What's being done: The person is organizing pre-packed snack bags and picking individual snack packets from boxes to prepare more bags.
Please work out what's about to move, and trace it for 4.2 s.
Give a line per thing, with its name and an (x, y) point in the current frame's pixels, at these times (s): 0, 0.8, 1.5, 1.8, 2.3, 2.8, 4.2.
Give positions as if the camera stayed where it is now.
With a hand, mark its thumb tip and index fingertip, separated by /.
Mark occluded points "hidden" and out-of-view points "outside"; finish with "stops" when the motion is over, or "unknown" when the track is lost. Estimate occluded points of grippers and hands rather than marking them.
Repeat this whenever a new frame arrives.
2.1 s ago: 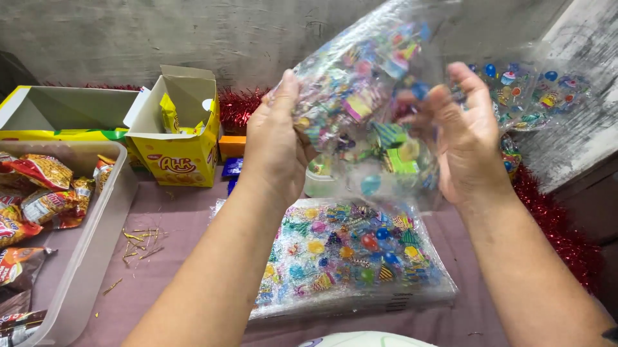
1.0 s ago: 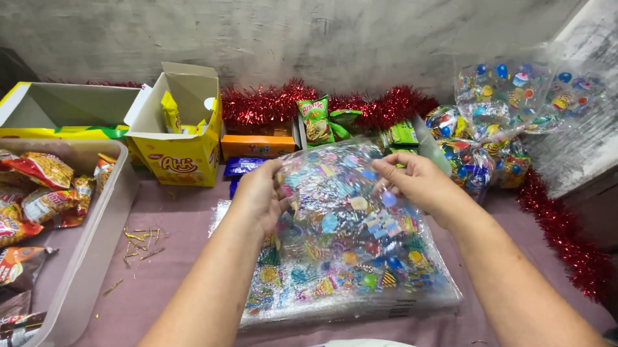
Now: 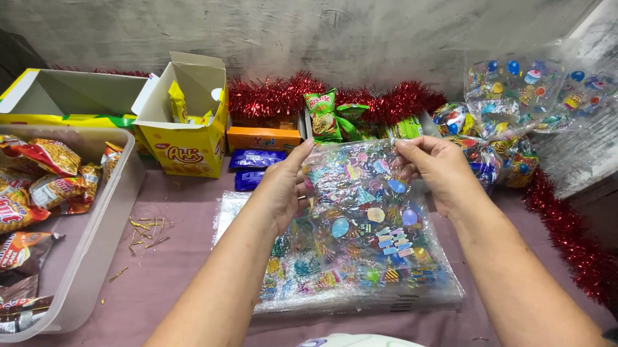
clear party-print plastic bag: (359, 204) (357, 205) (353, 204) (349, 203) stops
left hand: (318, 137)/(312, 161) (310, 163)/(312, 165) (302, 151)/(301, 158) (302, 151)/(295, 159) (294, 144)/(290, 160) (290, 152)/(289, 167) (297, 147)/(290, 163)
right hand: (397, 143)/(400, 152) (396, 145)/(397, 155) (396, 146)/(395, 153) (397, 145)/(397, 153) (392, 150)/(395, 155) (392, 155)/(396, 158) (399, 151)/(412, 131)

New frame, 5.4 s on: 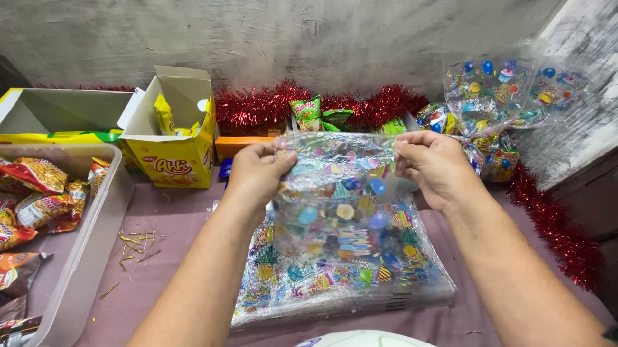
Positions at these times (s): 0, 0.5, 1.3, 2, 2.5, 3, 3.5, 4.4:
clear party-print plastic bag: (340, 198) (371, 229) (351, 224) (342, 241) (340, 233) (330, 227) (329, 204) (352, 209)
left hand: (297, 155)/(285, 151) (359, 139)/(361, 155) (300, 135)/(304, 145) (342, 149)/(334, 167) (307, 150)/(297, 166) (295, 170)/(288, 158) (302, 157)/(296, 165) (293, 183)/(294, 191)
right hand: (398, 147)/(398, 137) (375, 102)/(344, 112) (399, 149)/(393, 162) (361, 175)/(350, 176) (380, 173)/(381, 183) (383, 172)/(387, 179) (364, 161)/(362, 162) (377, 145)/(372, 153)

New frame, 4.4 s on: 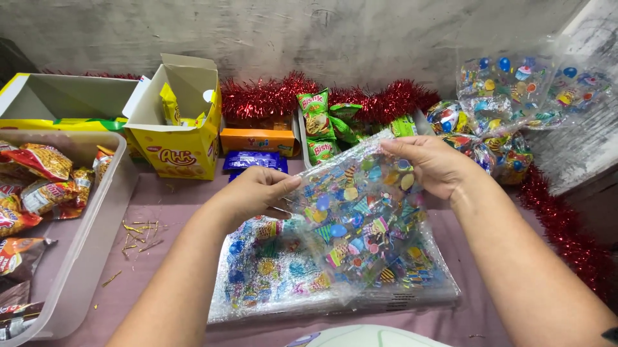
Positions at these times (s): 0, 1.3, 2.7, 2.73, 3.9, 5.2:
clear party-print plastic bag: (357, 207) (370, 244) (363, 239) (360, 236) (353, 212) (349, 222)
dark green and black snack packet: hidden hidden hidden hidden (407, 147) (317, 242)
left hand: (299, 179)/(299, 187) (347, 140)/(352, 130) (336, 134)/(325, 159) (330, 132)/(318, 156) (327, 152)/(327, 151) (320, 161)/(319, 156)
right hand: (385, 143)/(380, 150) (349, 171)/(346, 172) (386, 166)/(384, 181) (387, 166)/(386, 181) (405, 158)/(417, 153) (365, 132)/(359, 148)

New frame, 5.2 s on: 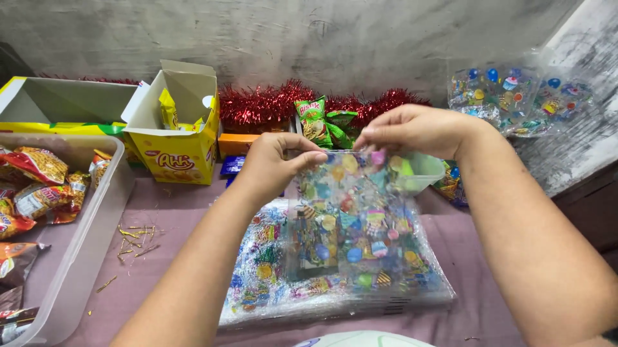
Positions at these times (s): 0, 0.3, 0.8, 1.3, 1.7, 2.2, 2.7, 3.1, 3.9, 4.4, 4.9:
clear party-print plastic bag: (352, 220) (333, 205) (330, 202) (339, 214) (343, 227) (327, 218) (325, 215) (328, 216) (328, 216) (335, 224) (350, 228)
dark green and black snack packet: (319, 241) (310, 233) (306, 233) (308, 239) (307, 241) (306, 245) (303, 242) (305, 242) (305, 242) (308, 244) (314, 242)
green Bisyk snack packet: (339, 136) (339, 130) (357, 118) (351, 135) (345, 212) (346, 237) (343, 235) (345, 234) (345, 234) (348, 240) (351, 243)
blue cookie packet: hidden (274, 188) (274, 188) (274, 188) (274, 188) (274, 188) (265, 183) (265, 182) (325, 118) (372, 157) (388, 202)
left hand: (324, 161)/(322, 156) (308, 151)/(307, 148) (312, 152)/(308, 147) (325, 160)/(323, 155) (330, 170)/(331, 165) (282, 140)/(286, 132) (251, 192)/(255, 176) (254, 195)/(259, 181) (306, 124)/(318, 112) (351, 167)/(349, 164) (358, 174)/(358, 172)
right hand: (367, 133)/(360, 149) (350, 135)/(346, 132) (372, 114)/(371, 110) (370, 131)/(358, 117) (362, 189)/(356, 189) (346, 183)/(343, 176) (346, 169)/(341, 165) (357, 139)/(353, 138) (357, 103)/(349, 85) (379, 144)/(371, 137) (379, 171)/(374, 168)

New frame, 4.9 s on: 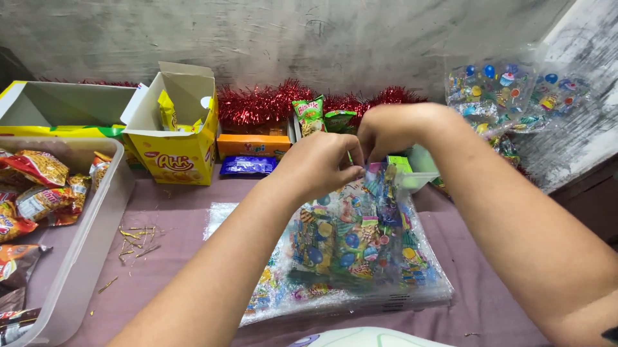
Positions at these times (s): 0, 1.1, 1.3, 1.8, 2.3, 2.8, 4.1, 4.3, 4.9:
clear party-print plastic bag: (346, 227) (341, 211) (366, 163) (339, 190) (343, 154) (329, 175) (312, 240) (310, 240) (309, 230)
dark green and black snack packet: (311, 241) (316, 240) (319, 237) (325, 232) hidden hidden (280, 263) (278, 264) (278, 256)
green Bisyk snack packet: (348, 241) hidden hidden hidden hidden hidden (314, 256) (313, 257) (311, 249)
blue cookie packet: (384, 200) (387, 136) (416, 127) (382, 151) (382, 119) (379, 129) (351, 131) (348, 207) (345, 244)
left hand: (354, 172)/(353, 170) (352, 164)/(352, 160) (348, 153)/(343, 140) (313, 170)/(306, 163) (301, 152)/(290, 145) (317, 160)/(301, 164) (358, 173)/(358, 166) (356, 173)/(348, 168) (324, 162)/(314, 160)
right hand: (375, 169)/(371, 166) (408, 124)/(401, 126) (429, 133)/(422, 132) (411, 147)/(410, 146) (416, 117)/(397, 111) (376, 140)/(376, 120) (359, 129)/(352, 124) (355, 171)/(347, 171) (340, 164)/(347, 177)

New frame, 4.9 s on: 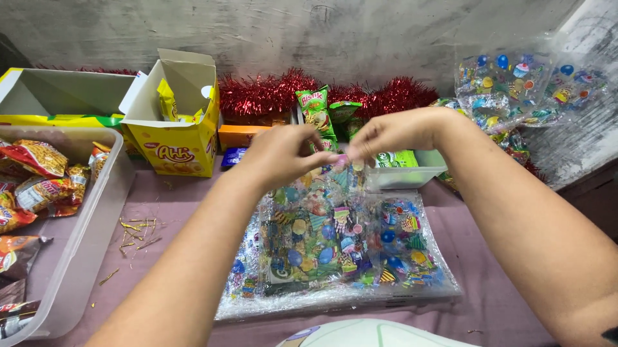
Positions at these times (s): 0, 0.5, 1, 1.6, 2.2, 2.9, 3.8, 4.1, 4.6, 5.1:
clear party-print plastic bag: (315, 227) (322, 210) (318, 191) (318, 191) (317, 211) (322, 208) (320, 202) stops
dark green and black snack packet: (283, 253) (287, 238) (287, 225) (287, 225) (285, 240) (285, 234) (283, 224) stops
green Bisyk snack packet: (317, 246) (321, 233) (319, 216) (319, 216) (317, 230) (320, 225) (319, 213) stops
blue cookie packet: (351, 241) (357, 230) (355, 217) (355, 217) (355, 227) (357, 225) (354, 213) stops
small orange candy packet: hidden hidden hidden (299, 86) (360, 121) (352, 115) (310, 235) stops
yellow snack stick packet: (167, 100) (167, 100) (167, 100) (167, 100) (167, 100) (167, 100) (167, 100) (192, 103) (246, 109) (325, 119)
left hand: (331, 157)/(320, 154) (291, 117)/(284, 121) (295, 115)/(281, 118) (295, 90)/(290, 81) (344, 149)/(316, 145) (338, 145)/(334, 148) (340, 142)/(338, 141) (194, 86)/(187, 84) (165, 64)/(166, 66) (314, 126)/(334, 95)
right hand: (347, 159)/(353, 172) (370, 171)/(370, 171) (361, 143)/(355, 141) (372, 127)/(364, 123) (374, 111)/(373, 106) (368, 109)/(364, 102) (355, 132)/(340, 149) (342, 160)/(331, 162) stops

